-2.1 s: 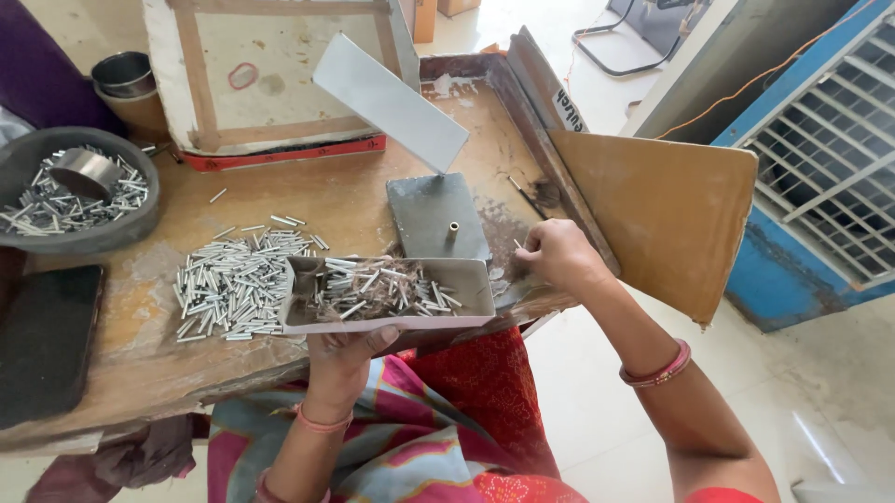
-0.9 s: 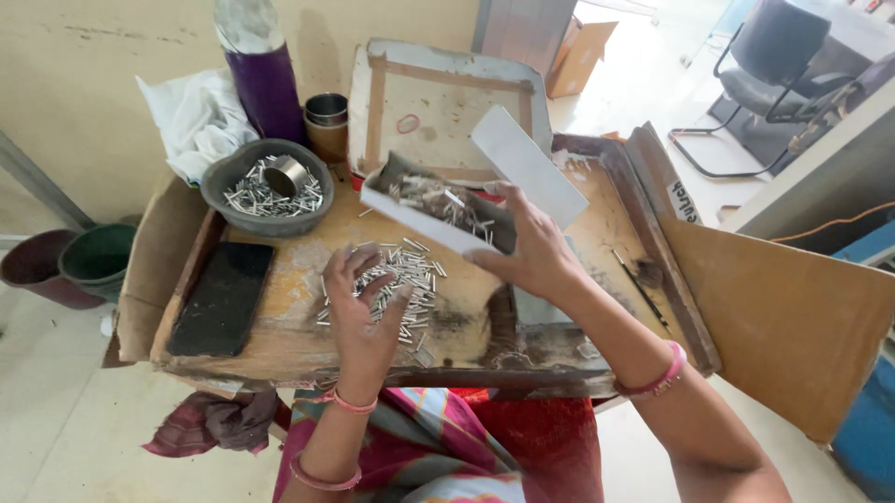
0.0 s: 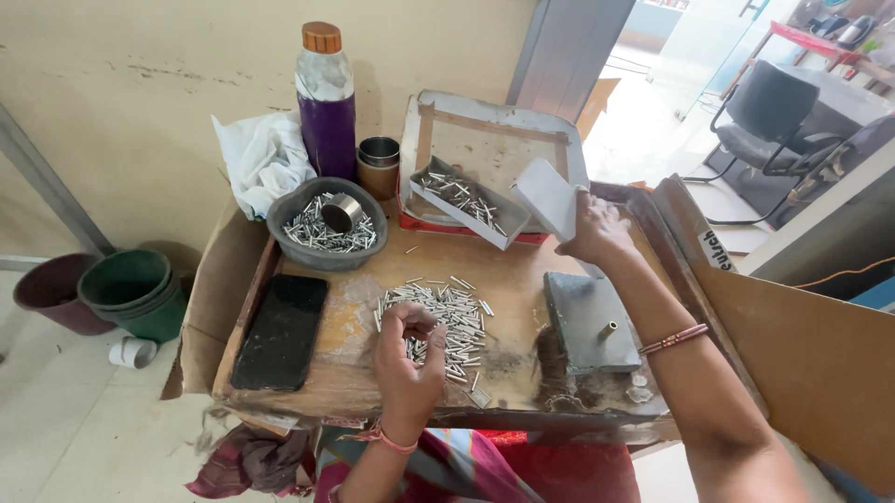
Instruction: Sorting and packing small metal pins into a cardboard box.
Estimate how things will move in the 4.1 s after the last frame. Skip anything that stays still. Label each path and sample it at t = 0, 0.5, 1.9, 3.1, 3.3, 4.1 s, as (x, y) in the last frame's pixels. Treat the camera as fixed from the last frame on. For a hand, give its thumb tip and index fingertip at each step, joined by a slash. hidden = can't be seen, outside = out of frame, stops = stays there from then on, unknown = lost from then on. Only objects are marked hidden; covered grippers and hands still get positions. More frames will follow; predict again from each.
left hand: (440, 328)/(422, 313) (438, 329)/(427, 319) (564, 331)/(566, 323) (562, 346)/(561, 335) (557, 340)/(557, 333) (547, 336)/(545, 328)
right hand: (557, 255)/(584, 186) (465, 197)/(472, 153) (589, 367)/(587, 351) (694, 298)/(687, 285) (693, 300)/(681, 287) (611, 217)/(607, 214)

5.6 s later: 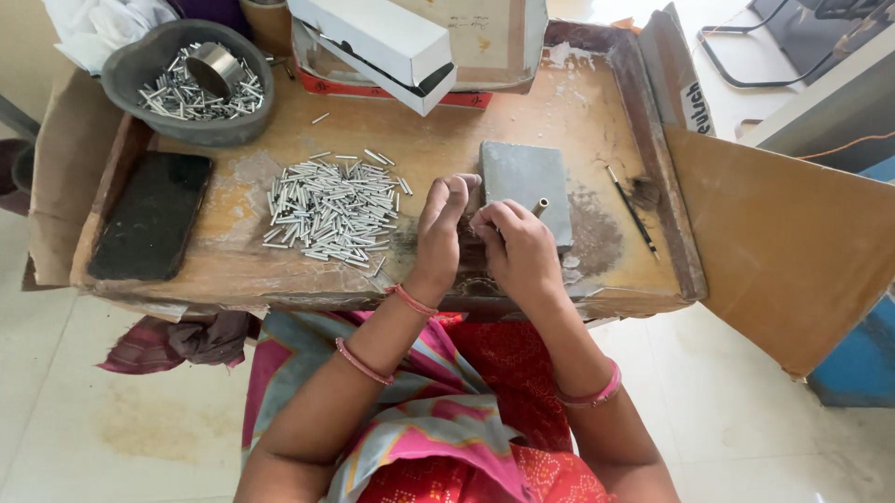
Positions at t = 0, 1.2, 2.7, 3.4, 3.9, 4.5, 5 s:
left hand: (453, 181)/(473, 181) (523, 272)/(466, 189) (454, 207)/(452, 198) (461, 231)/(461, 225) (487, 279)/(494, 275) (485, 290)/(478, 295) (372, 248)/(377, 235)
right hand: (482, 224)/(481, 219) (539, 260)/(540, 258) (473, 226)/(469, 215) (479, 224)/(480, 213) (508, 277)/(502, 278) (494, 298)/(500, 290) (498, 291)/(503, 284)

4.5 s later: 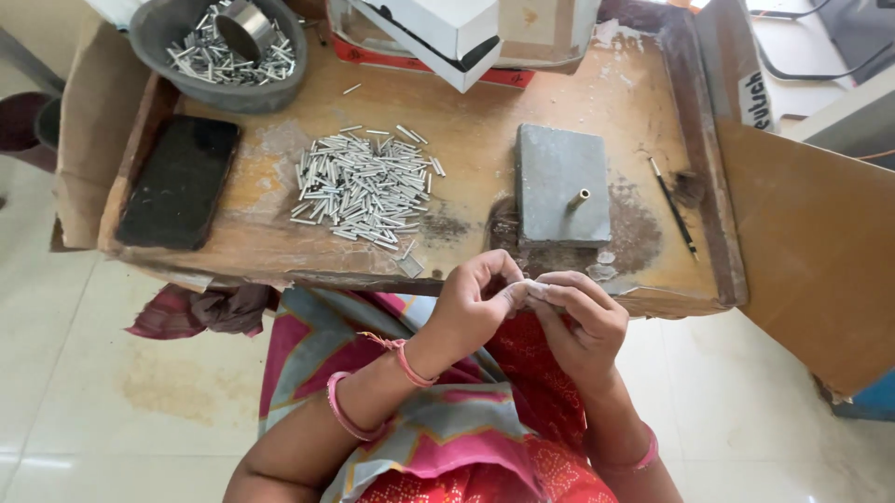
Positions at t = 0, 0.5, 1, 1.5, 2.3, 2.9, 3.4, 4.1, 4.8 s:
left hand: (523, 284)/(516, 290) (405, 234)/(412, 219) (476, 254)/(483, 245) (524, 291)/(532, 281) (533, 314)/(534, 309) (539, 317)/(530, 311) (536, 316)/(525, 308) (537, 318)/(529, 311) (541, 323)/(533, 314)
right hand: (533, 294)/(541, 287) (535, 285)/(541, 279) (533, 278)/(542, 272) (549, 290)/(544, 286) (565, 320)/(568, 311) (562, 317)/(563, 312) (571, 323)/(573, 316) (560, 320)/(562, 314) (561, 324)/(562, 313)

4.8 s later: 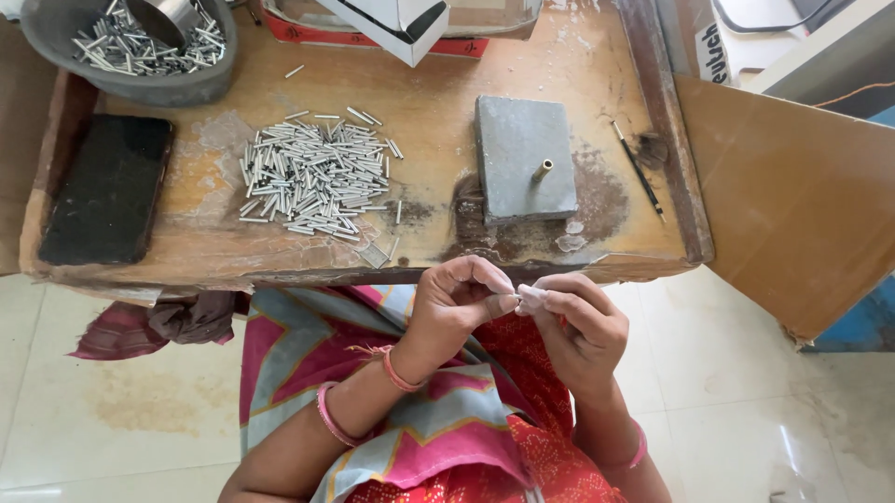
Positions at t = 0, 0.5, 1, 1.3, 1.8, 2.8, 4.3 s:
small metal pin: (517, 295) (517, 297) (532, 301) (527, 295) (525, 251) (611, 183) (611, 183)
left hand: (511, 302)/(502, 294) (516, 303)/(506, 299) (527, 302)/(510, 306) (525, 300)/(509, 299) (454, 265)/(449, 250) (487, 177)/(480, 170) (487, 253)/(495, 242)
right hand: (531, 302)/(531, 291) (528, 301)/(533, 292) (534, 304)/(544, 299) (536, 295)/(541, 291) (545, 248)/(548, 246) (522, 211)/(521, 202) (513, 249)/(506, 248)

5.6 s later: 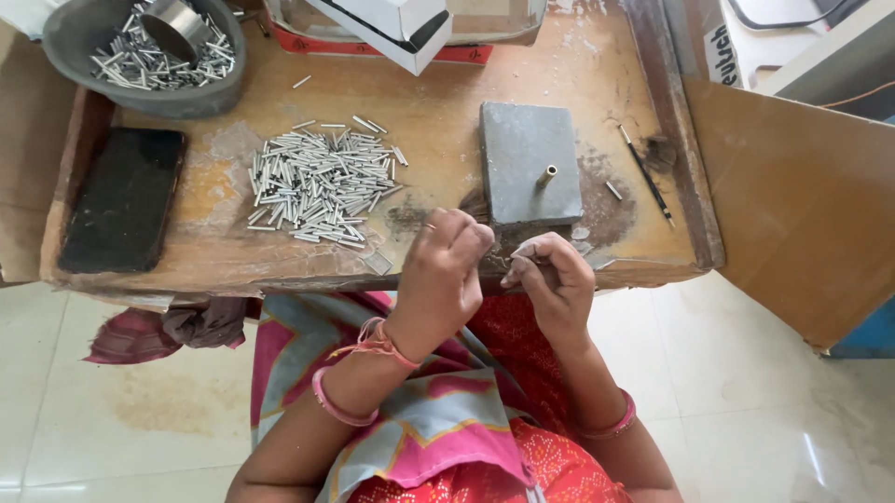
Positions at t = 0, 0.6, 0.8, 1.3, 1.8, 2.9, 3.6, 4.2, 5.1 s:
small metal pin: hidden hidden hidden (521, 295) (521, 290) (545, 297) (547, 299) (549, 261) (611, 198)
left hand: (472, 253)/(488, 239) (509, 293)/(517, 264) (502, 304)/(520, 274) (513, 305)/(501, 300) (512, 301)/(502, 296) (534, 299)/(517, 293) (542, 306)/(523, 300) (528, 263)/(517, 264) (454, 162)/(470, 167)
right hand: (520, 261)/(523, 256) (527, 277)/(519, 272) (523, 300)/(517, 282) (538, 299)/(540, 289) (527, 299)/(533, 292) (548, 300)/(560, 294) (551, 304)/(561, 300) (564, 259)/(570, 255) (483, 215)/(481, 201)

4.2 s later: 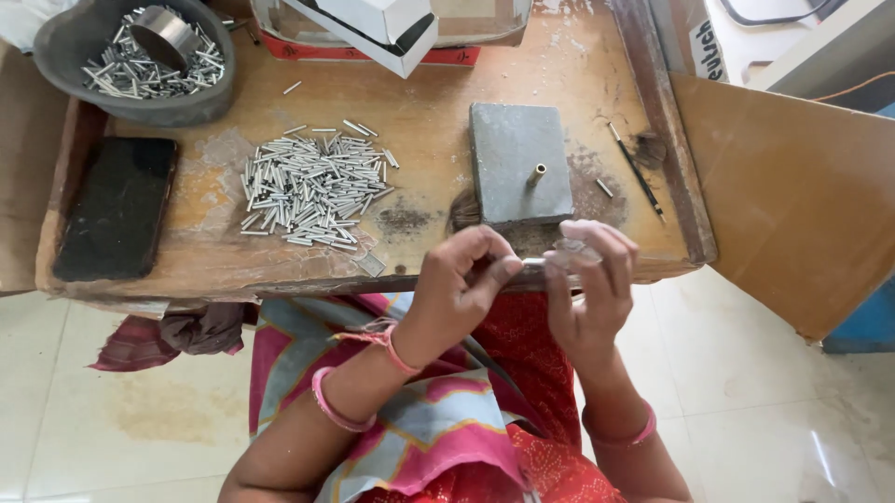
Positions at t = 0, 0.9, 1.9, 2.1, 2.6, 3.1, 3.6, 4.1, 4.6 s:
small metal pin: (533, 261) (594, 197) stops
small metal pin: hidden hidden hidden hidden hidden hidden (503, 273) (502, 283) (501, 293)
left hand: (515, 264)/(504, 266) (438, 166)/(455, 170) (486, 267)/(496, 246) (484, 263)/(488, 260) (480, 281)/(474, 279) (386, 208)/(394, 191) (498, 279)/(503, 261) (484, 305)/(494, 284) (494, 300)/(486, 291)
right hand: (549, 259)/(555, 255) (470, 218)/(467, 204) (507, 250)/(501, 249) (511, 275)/(503, 263) (500, 282)/(508, 275) (501, 271)/(510, 263) (525, 263)/(516, 261) (511, 302)/(500, 281) (528, 301)/(528, 295)

